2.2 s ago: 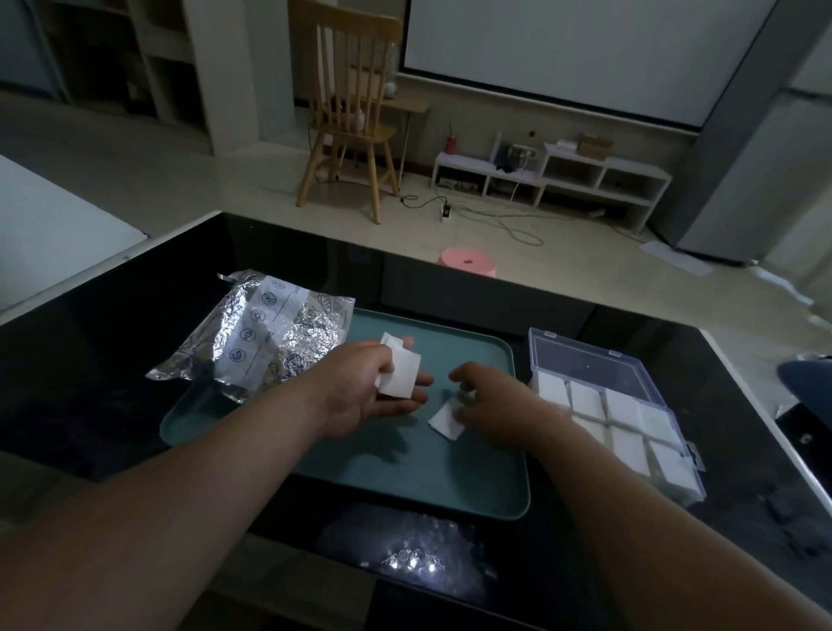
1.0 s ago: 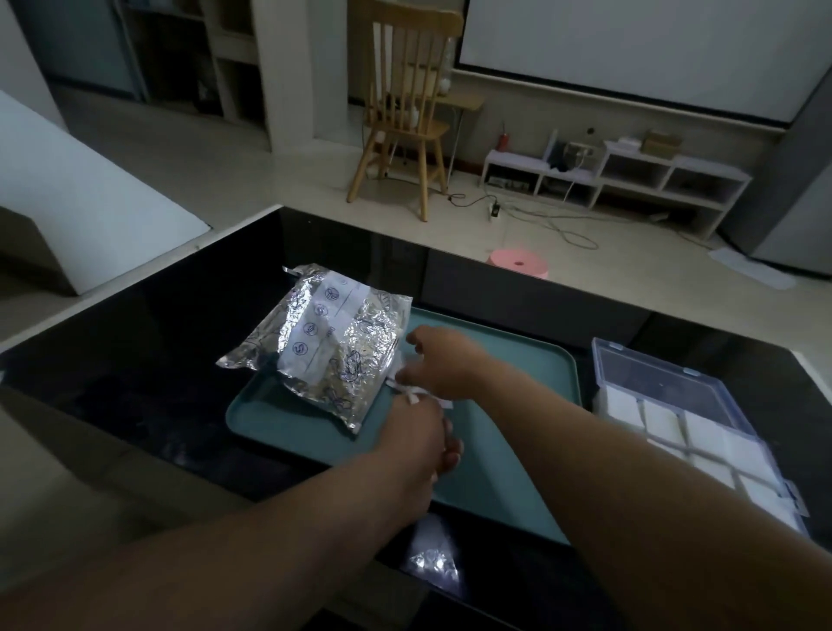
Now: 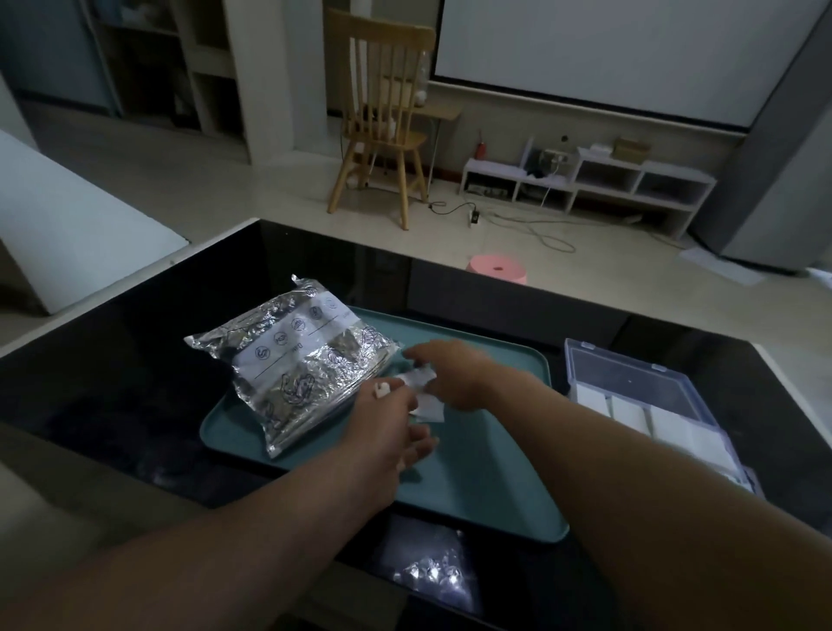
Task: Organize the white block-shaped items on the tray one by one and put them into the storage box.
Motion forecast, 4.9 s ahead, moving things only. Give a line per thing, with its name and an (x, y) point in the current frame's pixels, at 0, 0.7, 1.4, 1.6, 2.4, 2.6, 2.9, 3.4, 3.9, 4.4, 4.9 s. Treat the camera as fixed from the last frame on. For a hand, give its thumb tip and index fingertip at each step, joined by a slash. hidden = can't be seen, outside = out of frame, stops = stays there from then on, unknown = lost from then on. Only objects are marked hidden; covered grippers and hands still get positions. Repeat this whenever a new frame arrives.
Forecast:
stack of white square pads: (385, 389) (510, 408) (568, 410) (571, 409) (599, 416) (595, 418) (600, 392) (604, 404) (608, 410) (598, 408) (596, 391)
white square pad: hidden hidden hidden hidden hidden (624, 415) (714, 402) (708, 440) (714, 442) stops
left hand: (417, 396)/(413, 380) (546, 403)/(538, 398) (588, 387)/(600, 382) (590, 378)/(604, 383) (619, 393)/(627, 395) (620, 424)/(631, 402) (636, 414)/(647, 388) (633, 417)/(645, 402) (618, 372)/(635, 383) (612, 386)/(630, 383) (611, 394)/(624, 376)
right hand: (428, 379)/(406, 356) (542, 417)/(523, 432) (653, 444)/(652, 436) (660, 454)/(654, 454) (620, 425)/(631, 426) (623, 423)/(644, 443) (736, 408)/(728, 410) (727, 442)/(730, 440) (647, 399)/(648, 408) (614, 400)/(611, 418) (611, 400)/(606, 418)

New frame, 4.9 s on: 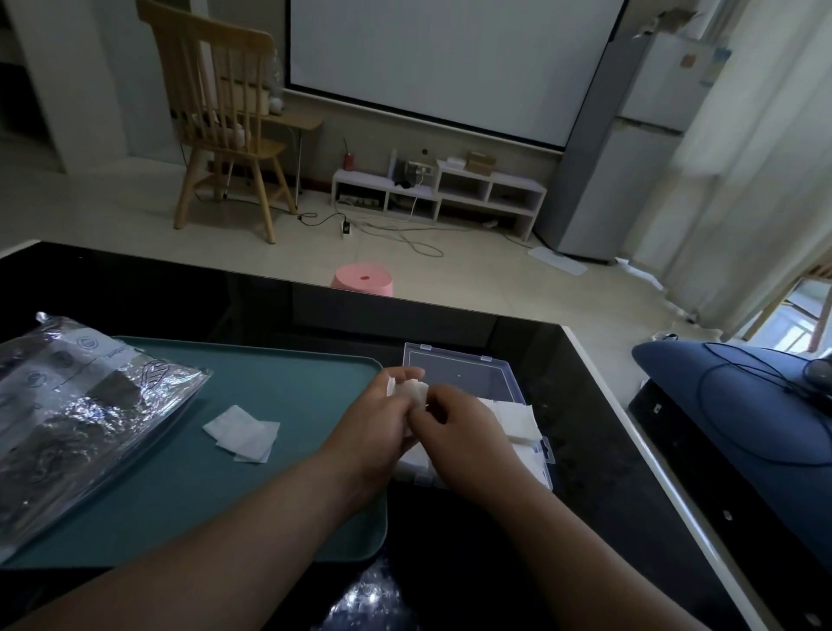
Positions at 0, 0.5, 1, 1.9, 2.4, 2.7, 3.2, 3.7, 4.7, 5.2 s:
stack of white square pads: (407, 394) (382, 390) (407, 412) (414, 407) (414, 407) (414, 407) (414, 407) hidden hidden hidden
few overlapping white pads: (242, 433) (242, 433) (242, 433) (242, 433) (242, 433) (251, 444) (298, 415) (332, 416) (349, 418) (365, 381)
left hand: (416, 396)/(427, 376) (372, 379)/(389, 378) (403, 406)/(408, 405) (335, 367)/(345, 361) (267, 384)/(281, 377) (242, 469)/(258, 432) (296, 417)/(303, 427) (323, 435)/(347, 434) (328, 435)/(352, 434) (358, 402)/(383, 396)
right hand: (413, 403)/(411, 421) (478, 377)/(490, 351) (448, 373)/(447, 391) (430, 419)/(428, 433) (392, 400)/(404, 403) (300, 410)/(298, 416) (322, 411)/(305, 379) (350, 391)/(350, 400) (365, 399)/(364, 390) (380, 370)/(373, 386)

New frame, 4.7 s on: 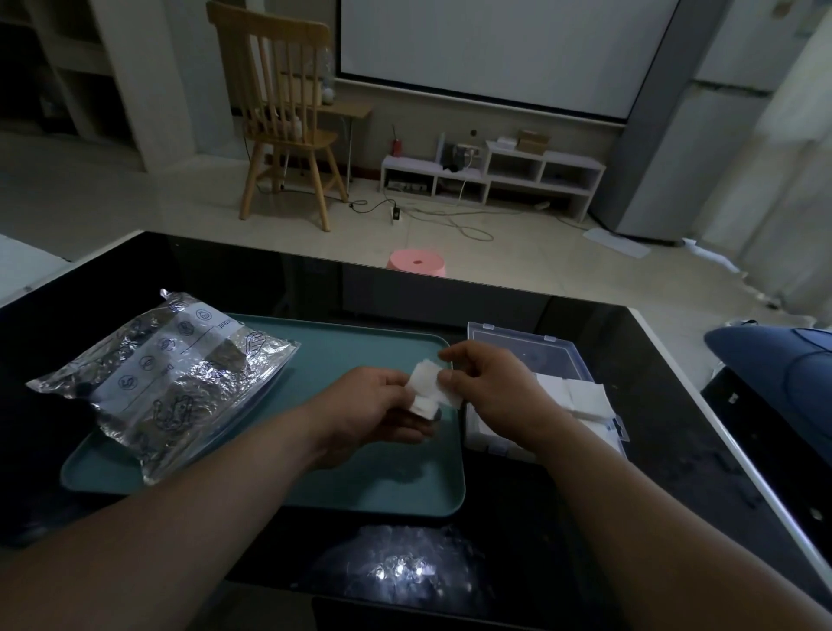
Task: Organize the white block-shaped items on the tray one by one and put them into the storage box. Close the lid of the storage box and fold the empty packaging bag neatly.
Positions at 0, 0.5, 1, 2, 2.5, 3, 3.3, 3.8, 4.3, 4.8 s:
clear plastic storage box with lid: (543, 393) (543, 393) (543, 393) (543, 393) (543, 393) (543, 393) (543, 393) (531, 405) (550, 419) (545, 417)
few overlapping white pads: (428, 388) (443, 353) (488, 370) (493, 379) (490, 382) (490, 382) (490, 382) (490, 382) (490, 382) hidden
left hand: (409, 402)/(430, 402) (437, 373)/(460, 368) (479, 368)/(481, 377) (494, 378)/(509, 366) (577, 435)/(574, 436) (570, 424)/(557, 386) (566, 416)/(561, 379) (482, 322)/(468, 344) (507, 305)/(504, 340) (529, 442)/(512, 387)
right hand: (442, 371)/(440, 363) (455, 344)/(448, 358) (491, 363)/(499, 360) (587, 381)/(582, 377) (600, 429)/(599, 425) (569, 418)/(566, 387) (573, 412)/(570, 378) (592, 371)/(591, 365) (655, 335)/(615, 371) (597, 438)/(588, 418)

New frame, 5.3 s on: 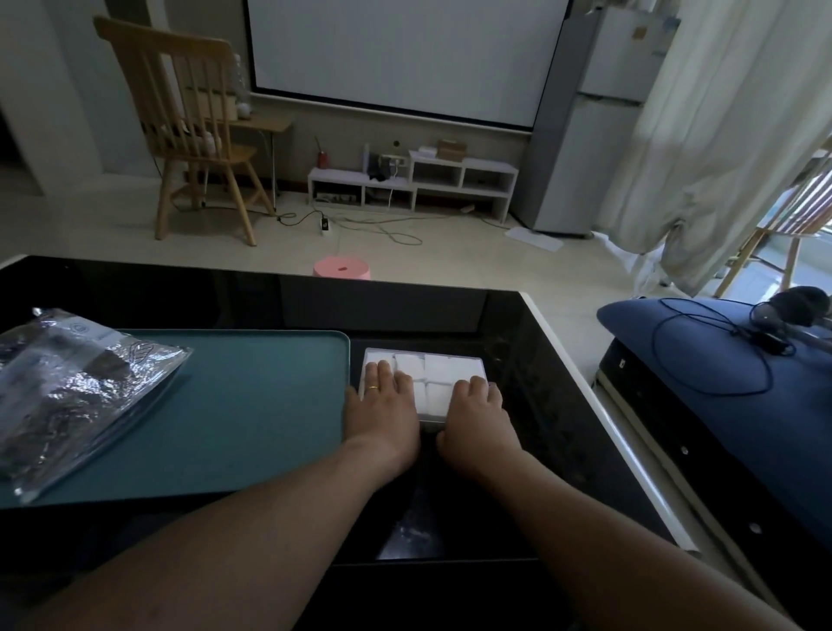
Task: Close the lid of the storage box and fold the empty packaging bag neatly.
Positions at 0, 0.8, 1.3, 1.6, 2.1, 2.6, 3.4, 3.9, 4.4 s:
silver foil packaging bag: (75, 390) (75, 390) (75, 390) (75, 390) (147, 355) (207, 353) (201, 347) (207, 317) (184, 362)
clear plastic storage box with lid: (424, 388) (422, 370) stops
left hand: (401, 418)/(397, 367) (396, 393)/(399, 356) (340, 403)/(341, 397) (135, 377)/(146, 361) (119, 375)/(114, 337) (129, 411)/(151, 350) (76, 399)/(89, 360) (111, 334)/(98, 342) (117, 338)/(118, 347)
right hand: (446, 433)/(461, 396) (457, 403)/(454, 365) (358, 380)/(366, 356) (229, 394)/(241, 384) (197, 362)/(201, 377) (235, 360)/(235, 365) (239, 363)/(242, 369) (101, 334)/(112, 304) (120, 331)/(125, 335)

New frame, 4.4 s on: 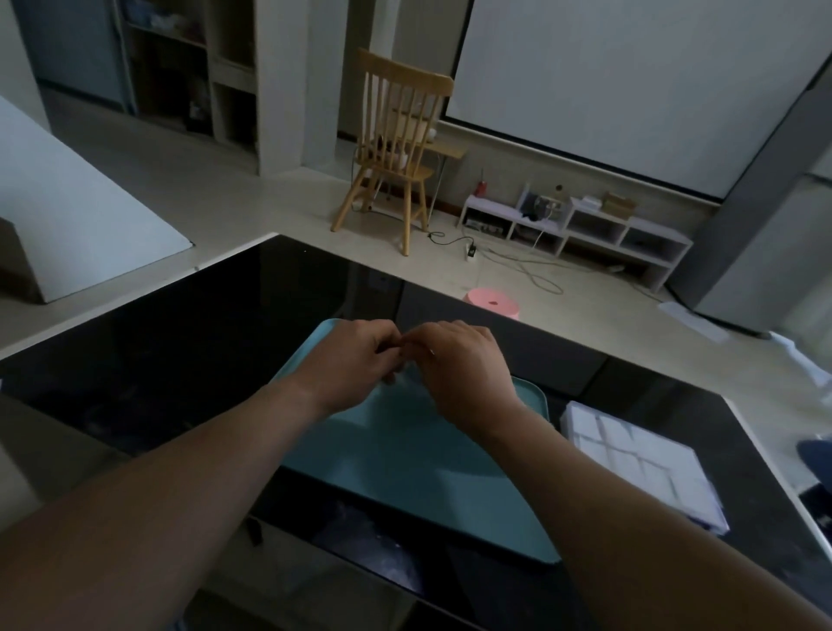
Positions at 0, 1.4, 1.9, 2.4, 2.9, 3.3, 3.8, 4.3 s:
silver foil packaging bag: (410, 375) (412, 382) (399, 411) (390, 386) (417, 297) stops
teal plastic tray: (416, 438) (416, 438) (416, 438) (416, 438) (422, 429) (438, 367) (442, 329) (447, 330)
left hand: (404, 351)/(403, 359) (417, 431)/(433, 424) (427, 394)/(429, 358) (396, 375)/(407, 335) (457, 483)/(446, 428) (459, 398)/(455, 368) (457, 361)/(455, 336) (458, 359)/(453, 334)
right hand: (413, 346)/(407, 348) (484, 465)/(489, 458) (433, 421)/(438, 377) (397, 408)/(416, 371) (531, 473)/(554, 430) (523, 402)/(540, 374) (486, 366)/(492, 353) (505, 380)/(515, 368)

